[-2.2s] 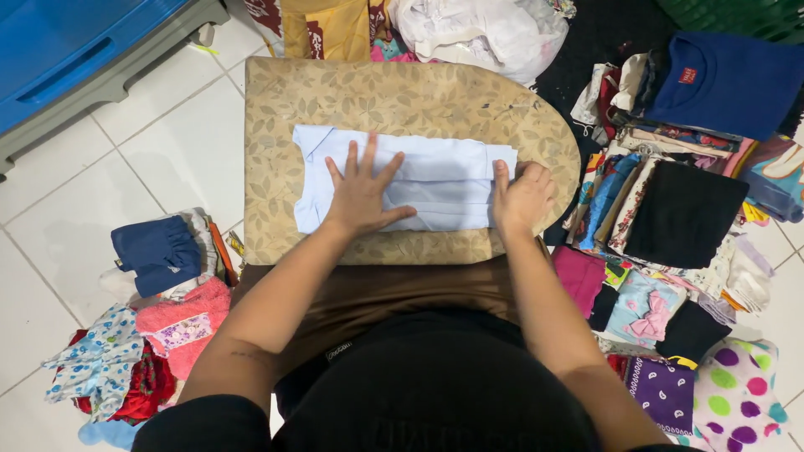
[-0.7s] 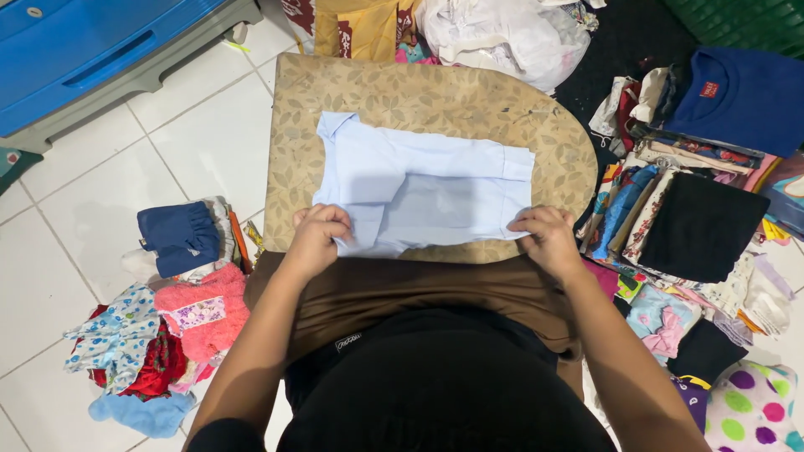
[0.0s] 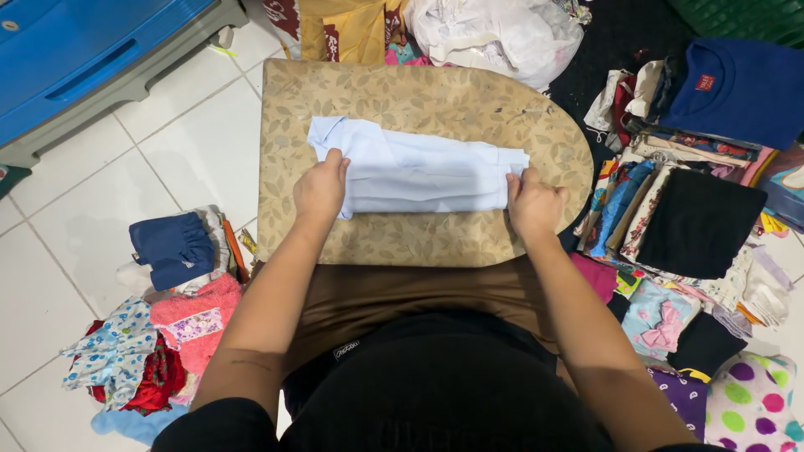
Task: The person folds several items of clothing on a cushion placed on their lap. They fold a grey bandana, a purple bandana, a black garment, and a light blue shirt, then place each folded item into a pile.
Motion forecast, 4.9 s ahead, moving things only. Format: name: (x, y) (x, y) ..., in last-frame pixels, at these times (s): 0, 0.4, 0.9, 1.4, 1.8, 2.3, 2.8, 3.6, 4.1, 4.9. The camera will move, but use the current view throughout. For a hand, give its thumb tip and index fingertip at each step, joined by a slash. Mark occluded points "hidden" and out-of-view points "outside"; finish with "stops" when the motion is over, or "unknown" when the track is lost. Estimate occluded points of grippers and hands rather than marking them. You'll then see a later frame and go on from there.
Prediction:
light blue shirt: (418, 172) (420, 175) (413, 182) (410, 181) (414, 177) (420, 177) (423, 177) (365, 179) (358, 173) (367, 169)
left hand: (347, 162)/(338, 165) (348, 170)/(335, 171) (391, 174)/(377, 143) (362, 175)/(361, 155) (358, 163)/(353, 151) (414, 186)/(405, 155) (428, 207)/(430, 164) (313, 165)/(331, 171) (334, 175)/(326, 161) (352, 182)/(341, 157)
right hand: (513, 177)/(527, 181) (514, 191)/(527, 194) (481, 173)/(505, 146) (488, 168)/(507, 146) (486, 169)/(505, 146) (491, 161)/(526, 164) (498, 159)/(512, 163) (346, 159)/(363, 153) (367, 172)/(371, 147) (401, 168)/(431, 152)

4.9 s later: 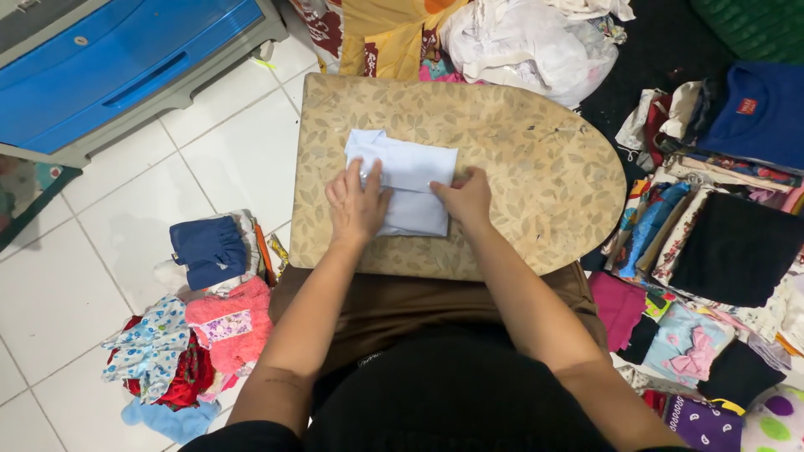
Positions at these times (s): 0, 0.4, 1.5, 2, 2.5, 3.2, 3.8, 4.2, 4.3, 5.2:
light blue shirt: (402, 183) (407, 200) (516, 231) outside outside (728, 17) (718, 17) stops
white skirt: (528, 50) (528, 50) (528, 50) (528, 50) (528, 50) (528, 50) (543, 53) (600, 1) (659, 8) outside
left hand: (385, 194)/(376, 170) (309, 166)/(393, 163) (448, 200)/(443, 179) (605, 255)/(611, 232) (574, 218)/(569, 182) (539, 227)/(543, 188) (543, 229)/(543, 191) (565, 171)/(555, 136) (582, 135)/(574, 99) (449, 14)/outside
right hand: (433, 185)/(463, 171) (412, 236)/(408, 233) (490, 220)/(517, 163) (602, 286)/(611, 243) (685, 275)/(687, 257) (675, 58)/(684, 48) (528, 112)/(542, 102) (613, 31)/(621, 20) (645, 2)/outside outside

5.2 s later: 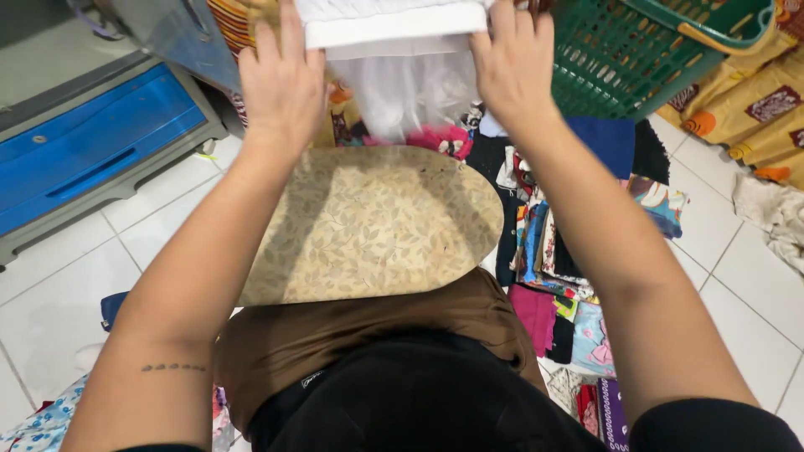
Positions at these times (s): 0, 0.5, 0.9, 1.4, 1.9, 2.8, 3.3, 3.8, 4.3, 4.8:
white skirt: (400, 63) (406, 175) (426, 180) (465, 196) (456, 216) (389, 154) (400, 172) (398, 206) (408, 241) (408, 231)
left hand: (326, 107)/(311, 74) (334, 141)/(318, 133) (487, 281)/(479, 272) (539, 290)/(531, 274) (418, 256)/(409, 251) (375, 128)/(365, 115) (376, 120)/(376, 125) (357, 215)/(400, 233) (410, 270)/(409, 258) (315, 216)/(367, 199)
right hand: (482, 53)/(476, 34) (470, 128)/(473, 109) (478, 99)/(496, 98) (460, 158)/(472, 154) (490, 139)/(489, 125) (408, 130)/(413, 112) (408, 170)/(420, 138) (420, 250)/(408, 231) (422, 277)/(432, 278) (438, 261)/(441, 252)

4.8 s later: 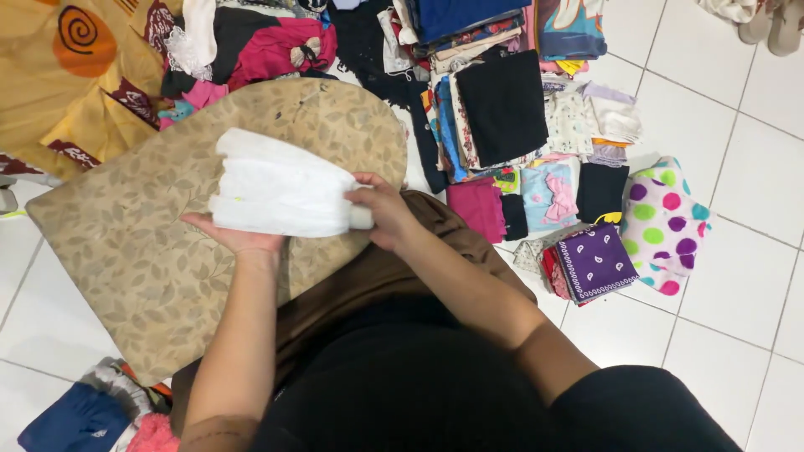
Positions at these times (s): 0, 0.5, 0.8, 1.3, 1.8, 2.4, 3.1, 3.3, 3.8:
white skirt: (286, 188) (394, 101) outside outside (462, 4) outside (481, 8) (477, 22) (478, 22)
left hand: (182, 215)/(234, 159) (357, 93)/(349, 65) outside outside outside outside outside/(429, 12) (440, 9)/(425, 28) (427, 7)/(429, 34)
right hand: (350, 194)/(351, 179) (438, 80)/(442, 43) outside outside outside outside outside outside outside

